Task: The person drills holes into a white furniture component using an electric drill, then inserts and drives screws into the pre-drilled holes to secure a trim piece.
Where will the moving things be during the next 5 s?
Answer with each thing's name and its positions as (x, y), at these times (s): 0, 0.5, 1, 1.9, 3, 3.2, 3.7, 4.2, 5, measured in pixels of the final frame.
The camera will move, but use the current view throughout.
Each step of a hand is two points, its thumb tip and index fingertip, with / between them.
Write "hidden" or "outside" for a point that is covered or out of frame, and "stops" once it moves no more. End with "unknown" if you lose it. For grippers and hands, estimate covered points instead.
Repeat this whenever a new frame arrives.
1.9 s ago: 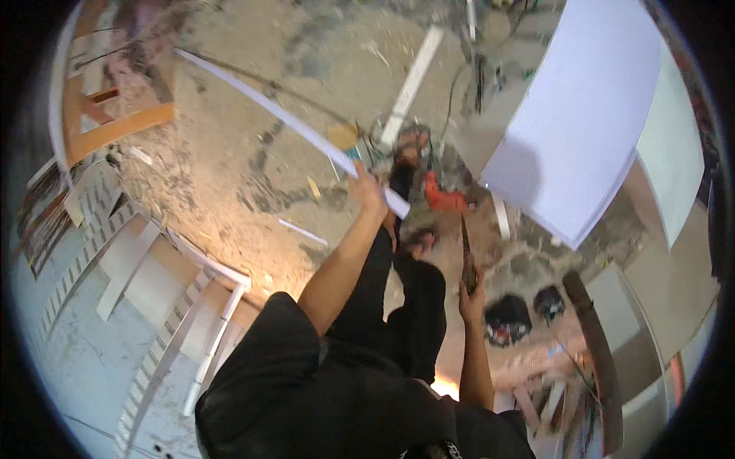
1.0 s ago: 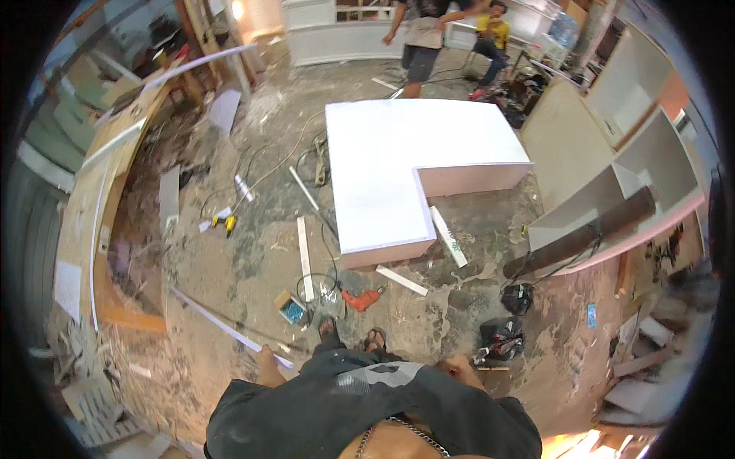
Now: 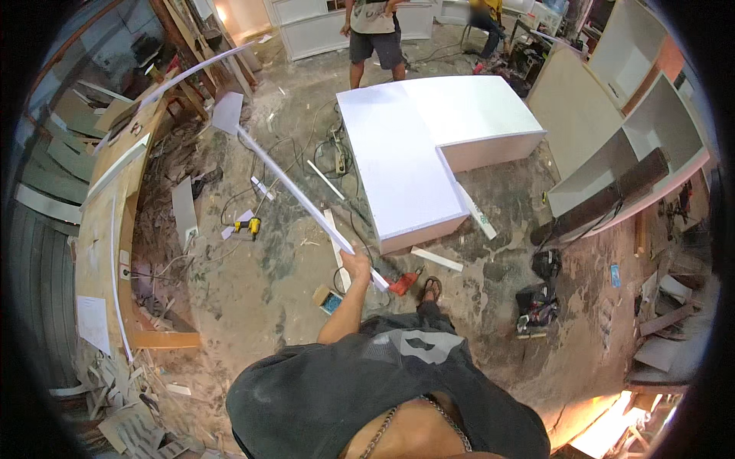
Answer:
long white trim strip: (310, 208) (369, 157) (382, 170) (385, 109) (415, 131) (434, 115) (440, 75) (421, 242) (393, 240)
hand saw with wooden handle: hidden hidden hidden (507, 251) (420, 104) (423, 125) (412, 204) (527, 105) (504, 126)
left hand: (356, 242)/(349, 247) (403, 221)/(394, 222) (411, 231)/(402, 234) (371, 137)/(385, 141) (354, 313)/(342, 311) (345, 274)/(335, 271) (430, 127)/(439, 139) (337, 288)/(334, 284) (324, 298)/(317, 295)
right hand: (471, 360)/(476, 364) (489, 333)/(493, 338) (505, 314)/(507, 320) (500, 259)/(502, 261) (414, 113)/(414, 116) (413, 152)/(423, 141) (394, 221)/(406, 203) (508, 158)/(506, 131) (486, 173)/(492, 162)

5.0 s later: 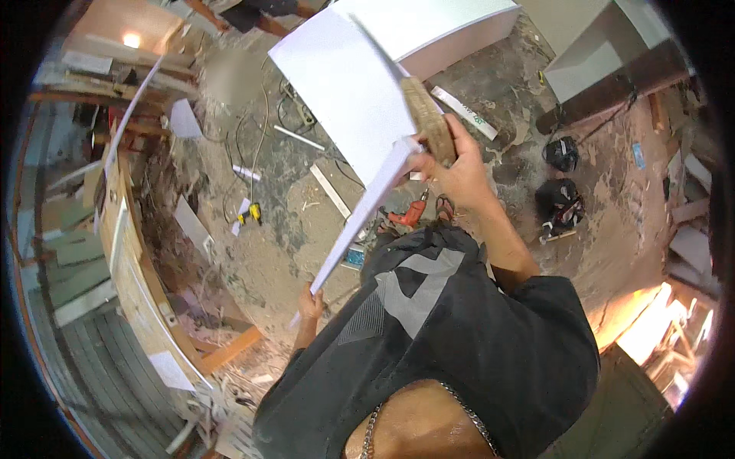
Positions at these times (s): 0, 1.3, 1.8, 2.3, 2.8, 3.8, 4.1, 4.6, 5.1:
long white trim strip: (348, 235) (249, 185) (268, 82) (283, 91) (316, 102) (335, 111) (339, 110) (327, 114) (317, 103)
hand saw with wooden handle: (411, 92) (366, 112) (343, 158) (245, 119) (287, 191) (283, 187) (283, 187) hidden hidden
left hand: (319, 292)/(313, 287) (245, 228)/(252, 238) (230, 118)/(230, 120) (252, 87)/(255, 83) (283, 83)/(284, 79) (304, 90)/(306, 83) (310, 92)/(314, 84) stops
right hand: (410, 162)/(421, 132) (369, 158)/(380, 148) (360, 196)/(376, 202) (269, 214)/(275, 223) (279, 231)/(281, 238) (326, 231)/(327, 239) (345, 178)/(355, 178) (360, 168)/(363, 166) (364, 169)/(368, 167)

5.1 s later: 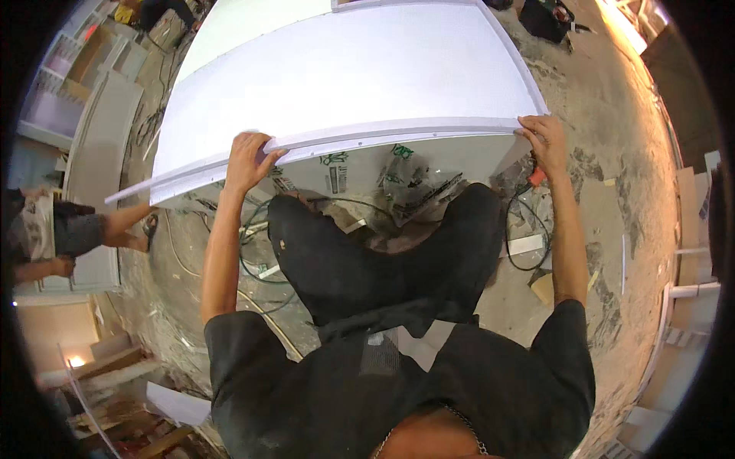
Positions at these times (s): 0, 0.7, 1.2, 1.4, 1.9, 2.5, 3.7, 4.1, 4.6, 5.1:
long white trim strip: (322, 135) (315, 137) (324, 128) (318, 134) (309, 141) (310, 148) (305, 148) (299, 152) (307, 146) (311, 145)
left hand: (284, 151)/(267, 140) (269, 129)/(261, 133) (279, 134)/(262, 135) (279, 142)/(263, 140) (283, 152)/(263, 147) (286, 158)/(268, 150) (284, 160)/(270, 150) (282, 159)/(268, 149) (278, 159)/(266, 152) (275, 159)/(265, 150)
right hand: (523, 132)/(523, 120) (527, 122)/(526, 111) (525, 115)/(528, 109) (523, 118)/(525, 110) (527, 127)/(533, 114) (533, 131)/(538, 116) (535, 131)/(537, 117) (533, 133)/(537, 117) (536, 131)/(544, 118) (540, 126)/(545, 114)

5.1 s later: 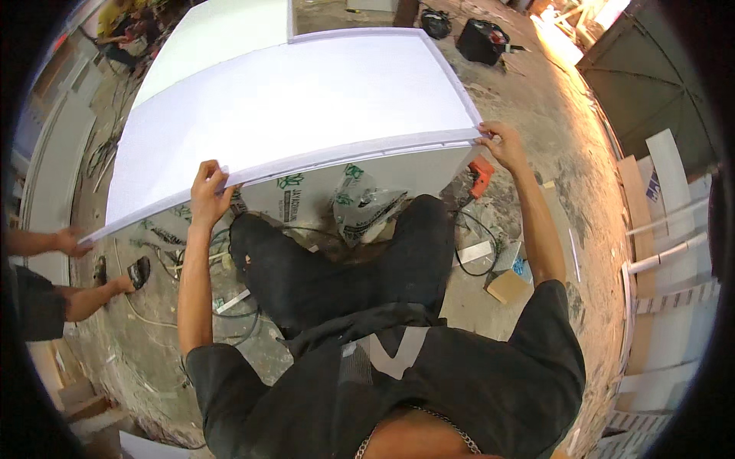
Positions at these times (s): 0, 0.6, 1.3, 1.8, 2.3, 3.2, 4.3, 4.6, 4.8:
long white trim strip: (270, 170) (276, 169) (285, 165) (292, 165) (302, 161) (294, 164) (334, 155) (339, 154) (354, 144)
left hand: (234, 185)/(224, 176) (232, 188)/(228, 176) (233, 187)/(230, 174) (232, 189)/(230, 176) (229, 186)/(230, 172) (247, 187)/(248, 169) (241, 185)/(241, 165) (241, 162)/(241, 153) (305, 151)/(309, 141)
right hand: (479, 140)/(483, 128) (476, 145)/(479, 134) (479, 147)/(478, 131) (490, 153)/(487, 128) (483, 141)/(478, 129) (481, 147)/(481, 134) (485, 149)/(479, 130) (527, 232)/(532, 227) (507, 269)/(509, 268)

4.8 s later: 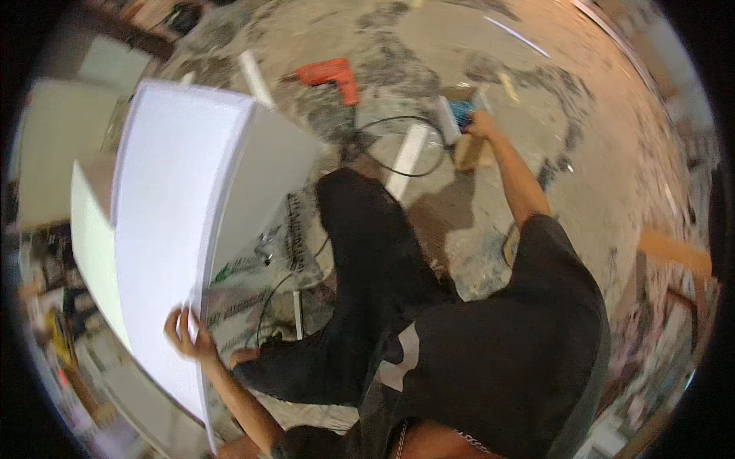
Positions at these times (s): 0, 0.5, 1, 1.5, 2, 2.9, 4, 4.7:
orange corded electric drill: (327, 75) (327, 75) (327, 75) (327, 75) (327, 75) (345, 76) outside outside
small dark screws: hidden hidden (490, 101) (249, 313) (177, 294) (404, 213) (227, 166) (235, 185)
left hand: (197, 308)/(189, 305) (295, 239)/(287, 226) (307, 268)/(302, 256) (232, 317)/(258, 297) (170, 295)/(191, 288) (396, 198)/(405, 198) (207, 194)/(223, 180) (218, 209)/(232, 190)
right hand: (474, 124)/(476, 120) (475, 125)/(474, 122) (488, 114)/(490, 108) (249, 330)/(259, 324) (328, 114)/(339, 118) (344, 83)/(352, 82) unknown

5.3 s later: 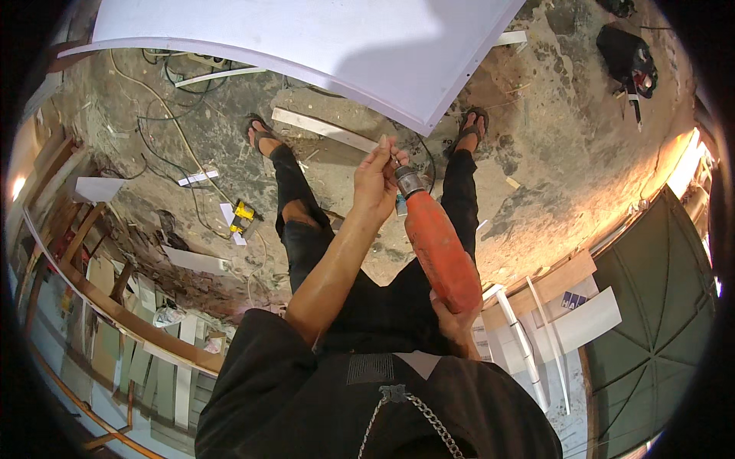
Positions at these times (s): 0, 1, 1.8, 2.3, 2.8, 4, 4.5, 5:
orange corded electric drill: (440, 247) (432, 236) (404, 233) (428, 224) (431, 217) (434, 211) (438, 212) (440, 213)
small dark screws: (393, 157) (379, 150) (393, 145) (414, 151) stops
left hand: (383, 143)/(392, 140) (364, 132)/(372, 139) (389, 128)/(404, 127) (410, 136)/(422, 138) (408, 137)/(420, 136) (403, 133)/(417, 131) (411, 138)/(417, 130) (410, 134)/(418, 130)
right hand: (431, 296)/(463, 260) (426, 281)/(456, 242) (381, 279)/(428, 240) (409, 264)/(446, 233) (414, 253)/(448, 226) (417, 244)/(455, 215) (423, 242)/(454, 218) (427, 244)/(455, 220)

